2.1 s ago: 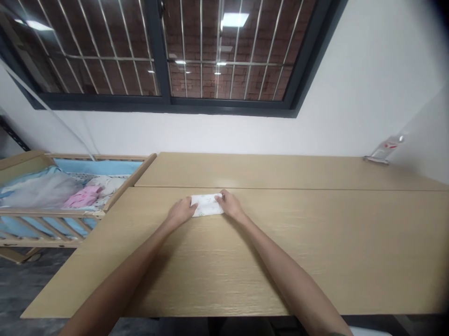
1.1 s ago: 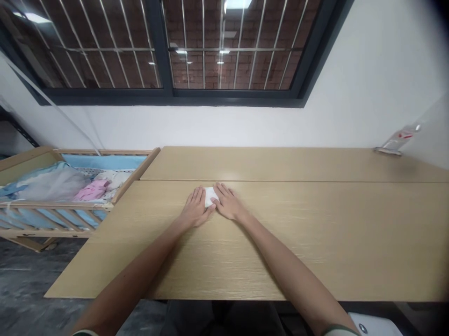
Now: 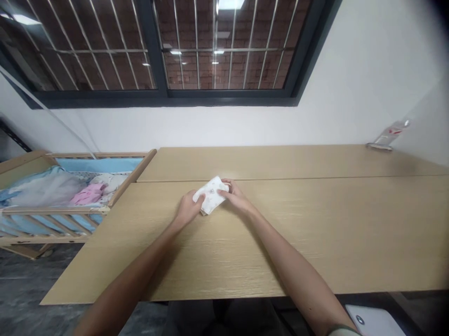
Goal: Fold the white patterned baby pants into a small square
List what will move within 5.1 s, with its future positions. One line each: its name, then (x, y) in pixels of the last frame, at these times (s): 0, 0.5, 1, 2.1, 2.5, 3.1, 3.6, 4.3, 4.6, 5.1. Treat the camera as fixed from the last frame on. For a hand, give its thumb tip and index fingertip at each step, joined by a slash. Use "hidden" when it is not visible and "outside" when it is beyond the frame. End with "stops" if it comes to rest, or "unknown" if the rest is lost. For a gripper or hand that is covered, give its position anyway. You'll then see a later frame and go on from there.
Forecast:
white patterned baby pants: (211, 195) (213, 202) (213, 199) (213, 203) (213, 203) (180, 247) outside outside outside outside
left hand: (203, 193)/(202, 198) (207, 209)/(204, 202) (228, 230)/(228, 220) (201, 203)/(197, 210) (204, 206)/(201, 211) (170, 243)/(173, 230) outside outside outside unknown
right hand: (218, 190)/(221, 179) (219, 191)/(224, 184) (205, 211)/(197, 206) (221, 189)/(219, 184) (220, 196)/(219, 191) (186, 233)/(186, 225) outside outside/(137, 321) outside/(142, 316) (144, 331)/(120, 335)

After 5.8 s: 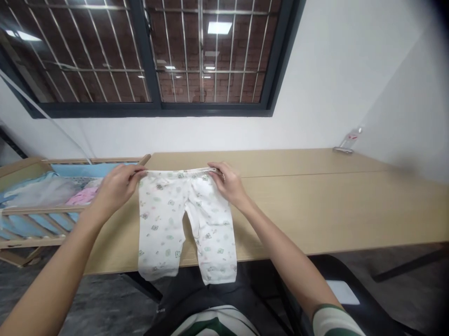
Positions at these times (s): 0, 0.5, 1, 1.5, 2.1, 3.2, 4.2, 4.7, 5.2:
white patterned baby pants: (186, 207) (198, 208) (198, 204) (197, 201) (195, 201) (176, 212) (176, 201) (176, 201) (184, 209)
left hand: (145, 172)/(146, 169) (179, 178)/(180, 181) (183, 178)/(183, 177) (245, 244)/(234, 242) (232, 234)/(228, 247) (162, 249)/(157, 256) (179, 267)/(179, 244) (195, 260)/(192, 243) (175, 264)/(188, 255)
right hand: (211, 172)/(207, 166) (218, 179)/(214, 179) (217, 180)/(214, 180) (215, 180)/(216, 178) (211, 177)/(213, 174) (176, 177)/(177, 177) (177, 192)/(177, 184) (189, 186)/(186, 178) (198, 268)/(193, 253)

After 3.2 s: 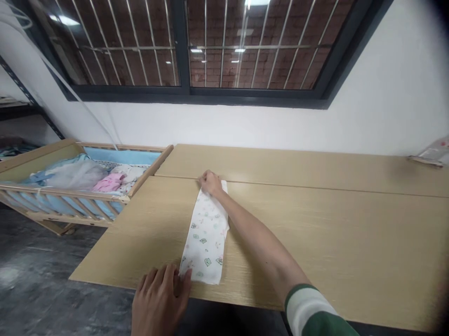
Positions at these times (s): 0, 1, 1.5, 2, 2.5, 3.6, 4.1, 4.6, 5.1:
white patterned baby pants: (207, 233) (218, 233) (218, 233) (224, 240) (236, 237) (231, 218) (231, 218) (231, 209) (229, 201)
left hand: (186, 271)/(179, 277) (204, 297)/(206, 271) (226, 296)/(222, 272) (203, 302)/(219, 292) (214, 254)/(222, 250) (227, 254)/(223, 241) (205, 245)/(218, 238) (217, 211)/(215, 215) (219, 201)/(215, 201)
right hand: (201, 177)/(203, 176) (203, 196)/(201, 185) (217, 190)/(213, 179) (232, 315)/(225, 287) (244, 254)/(239, 250) (212, 238)/(201, 224) (223, 206)/(217, 194) (239, 236)/(230, 213) (237, 197)/(239, 197)

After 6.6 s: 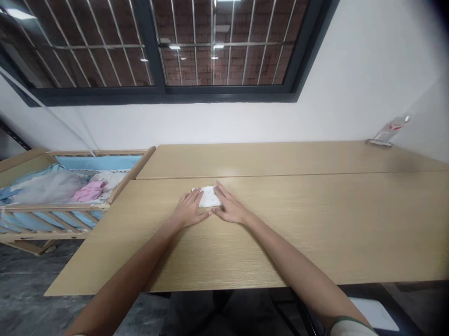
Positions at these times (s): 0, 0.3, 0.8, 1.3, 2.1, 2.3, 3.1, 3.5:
white patterned baby pants: (208, 197) (210, 194) (211, 201) (213, 202) (211, 204) (211, 204) (212, 204) (207, 221)
left hand: (210, 212)/(205, 191) (201, 200)/(204, 190) (207, 203)/(202, 192) (215, 216)/(211, 204) (230, 237)/(222, 215) (230, 237)/(222, 214) (203, 204)/(199, 210) (198, 222)/(193, 226)
right hand: (213, 210)/(214, 187) (219, 200)/(212, 187) (220, 186)/(228, 182) (220, 190)/(221, 182) (209, 203)/(201, 193) (209, 199)/(203, 188) (217, 196)/(214, 188) (212, 213)/(212, 207)

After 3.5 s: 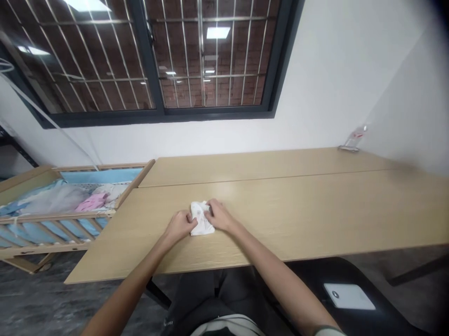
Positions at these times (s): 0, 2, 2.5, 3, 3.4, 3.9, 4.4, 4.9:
white patterned baby pants: (201, 218) (122, 326) (97, 331) (140, 260) (205, 218) (207, 219) (208, 211) (207, 210)
right hand: (206, 211)/(205, 207) (161, 300)/(160, 292) (145, 304)/(137, 304) (194, 221)/(182, 210) (227, 178)/(224, 174) (225, 187)/(222, 185) (223, 182)/(223, 181) (222, 182)/(225, 182)

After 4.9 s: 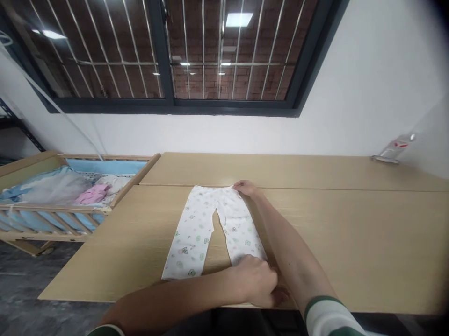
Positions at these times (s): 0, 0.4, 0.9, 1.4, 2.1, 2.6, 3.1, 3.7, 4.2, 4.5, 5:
white patterned baby pants: (213, 221) (213, 222) (197, 232) (191, 238) (185, 233) (185, 233) (185, 233) (196, 234) (198, 257) (201, 233) (206, 221)
left hand: (284, 300)/(270, 284) (276, 280)/(266, 281) (218, 268)/(223, 294) (171, 276)/(165, 300) (191, 300)/(184, 275) (186, 302)/(186, 277) (201, 301)/(195, 278) (189, 290)/(196, 276) (176, 321)/(195, 319) (180, 251)/(190, 246) (197, 195)/(199, 196)
right hand: (233, 188)/(235, 187) (231, 186)/(234, 183) (210, 176)/(213, 173) (194, 187)/(192, 184) (151, 276)/(140, 252) (181, 222)/(177, 209) (195, 194)/(193, 186) (204, 231)/(200, 233) (218, 313)/(202, 312) (218, 240)/(210, 235) (213, 198)/(211, 196)

